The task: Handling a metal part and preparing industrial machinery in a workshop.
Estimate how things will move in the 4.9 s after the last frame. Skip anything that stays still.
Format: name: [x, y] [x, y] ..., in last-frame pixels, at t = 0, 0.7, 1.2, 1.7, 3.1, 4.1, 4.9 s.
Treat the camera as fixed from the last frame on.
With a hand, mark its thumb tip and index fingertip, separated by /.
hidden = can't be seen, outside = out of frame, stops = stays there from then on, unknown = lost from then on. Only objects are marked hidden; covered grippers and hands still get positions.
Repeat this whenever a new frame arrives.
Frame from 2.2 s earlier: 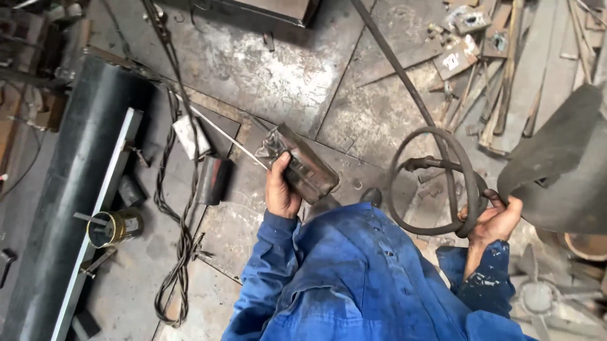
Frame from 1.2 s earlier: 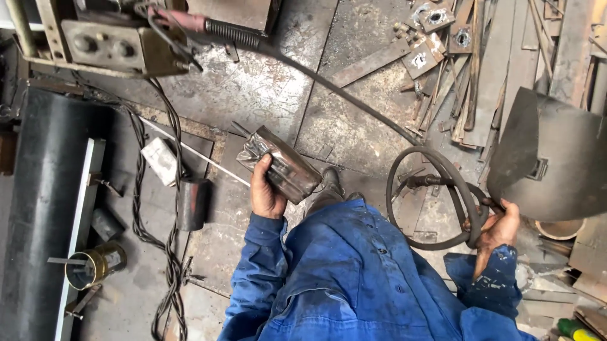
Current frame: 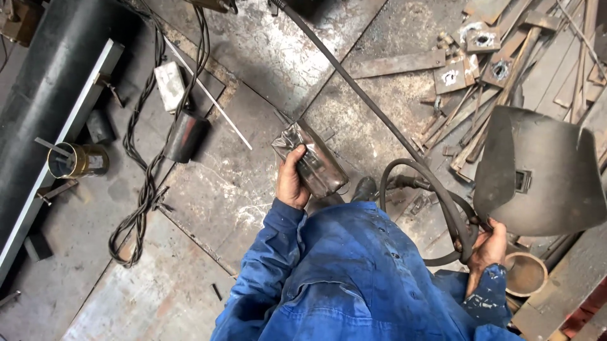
plastic-wrapped crane remote control: [311, 159] [330, 160] [340, 161] [354, 167] [361, 148] [348, 153] [350, 152]
dark handheld welding shield: [539, 172] [559, 197] [570, 230] [563, 236] [549, 230] [543, 207] [559, 215]
coiled welding torch cable: [429, 208] [448, 228] [452, 242] [453, 252] [443, 243] [441, 232] [451, 238]
left hand: [300, 148]/[306, 143] [319, 149]/[326, 145] [330, 151]/[336, 146] [345, 156]/[351, 152] [358, 156]/[351, 137] [341, 157]/[336, 141] [343, 151]/[339, 139]
right hand: [493, 219]/[474, 218] [517, 243]/[495, 239] [524, 265]/[503, 262] [518, 273]/[504, 264] [507, 267]/[489, 263] [504, 249]/[484, 247] [524, 259]/[504, 257]

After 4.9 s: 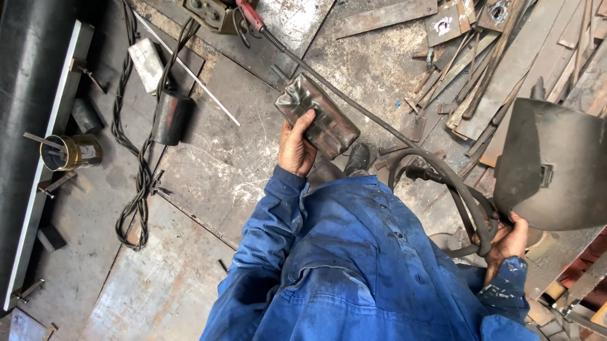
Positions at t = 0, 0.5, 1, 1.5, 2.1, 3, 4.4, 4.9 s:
plastic-wrapped crane remote control: [318, 116] [317, 127] [319, 128] [325, 129] [321, 131] [285, 168] [240, 167] [262, 171]
dark handheld welding shield: [553, 166] [564, 189] [566, 200] [553, 213] [538, 195] [436, 131] [396, 140] [443, 106]
coiled welding torch cable: [441, 199] [454, 211] [458, 215] [447, 219] [438, 206] [403, 177] [413, 98] [280, 66]
left hand: [310, 115]/[307, 102] [309, 114]/[310, 108] [310, 116]/[313, 110] [316, 116]/[322, 114] [312, 117]/[319, 116] [272, 158]/[279, 154] [230, 156]/[238, 161] [252, 161]/[258, 160]
right hand: [515, 213]/[495, 213] [539, 233]/[521, 225] [540, 238]/[518, 237] [518, 243]/[497, 242] [500, 222]/[481, 222] [435, 163]/[431, 170] [382, 159]/[374, 161] [404, 129]/[403, 131]

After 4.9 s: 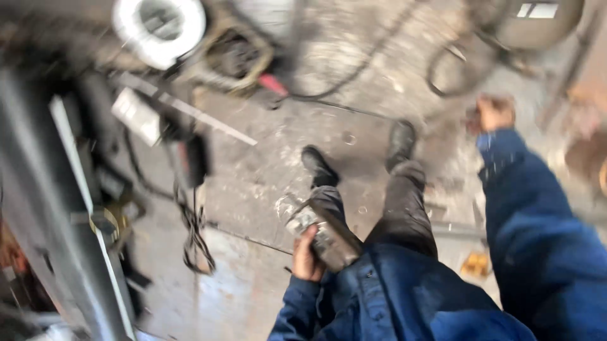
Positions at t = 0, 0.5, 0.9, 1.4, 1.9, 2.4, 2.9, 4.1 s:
plastic-wrapped crane remote control: [324, 235] [226, 246] [254, 251] [292, 220] [242, 198] [200, 176] [201, 181] [193, 200]
welding wire feeder with white spool: [194, 40] [194, 40] [194, 40] [201, 51] [202, 9] [193, 18] stops
hoist chain with hook: [140, 71] [140, 71] [140, 71] [140, 71] outside outside outside [86, 49]
left hand: [309, 229]/[313, 219] [215, 246]/[219, 234] [244, 256]/[253, 246] [280, 227]/[292, 225] [230, 202]/[243, 199] [192, 182]/[201, 179] [192, 186]/[204, 182] [183, 203]/[192, 194]
right hand: [479, 96]/[477, 98] [286, 164]/[288, 151] [221, 131]/[219, 117] [221, 85]/[229, 75] [241, 22]/[254, 14] [258, 4]/outside [245, 5]/outside [219, 77]/[214, 58]

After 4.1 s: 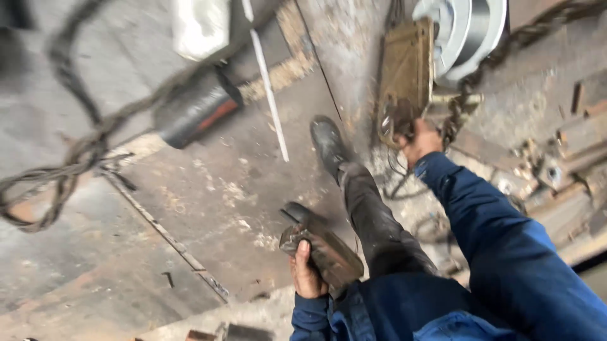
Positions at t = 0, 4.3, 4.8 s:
plastic-wrapped crane remote control: [322, 254] outside outside
left hand: [302, 245]/[302, 230] outside outside

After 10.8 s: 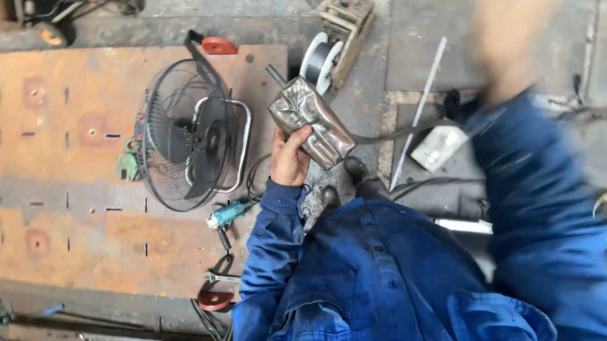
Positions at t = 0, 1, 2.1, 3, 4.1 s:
plastic-wrapped crane remote control: [311, 122] [369, 134] [368, 155] [388, 147] [491, 29]
left hand: [306, 129]/[299, 108] [366, 132]/[372, 108] [367, 162]/[371, 133] [387, 145]/[391, 127] [501, 14]/[503, 6]
right hand: outside [378, 155]/[392, 129] [379, 159]/[380, 142] [398, 143]/[392, 140] [509, 24]/[499, 35]

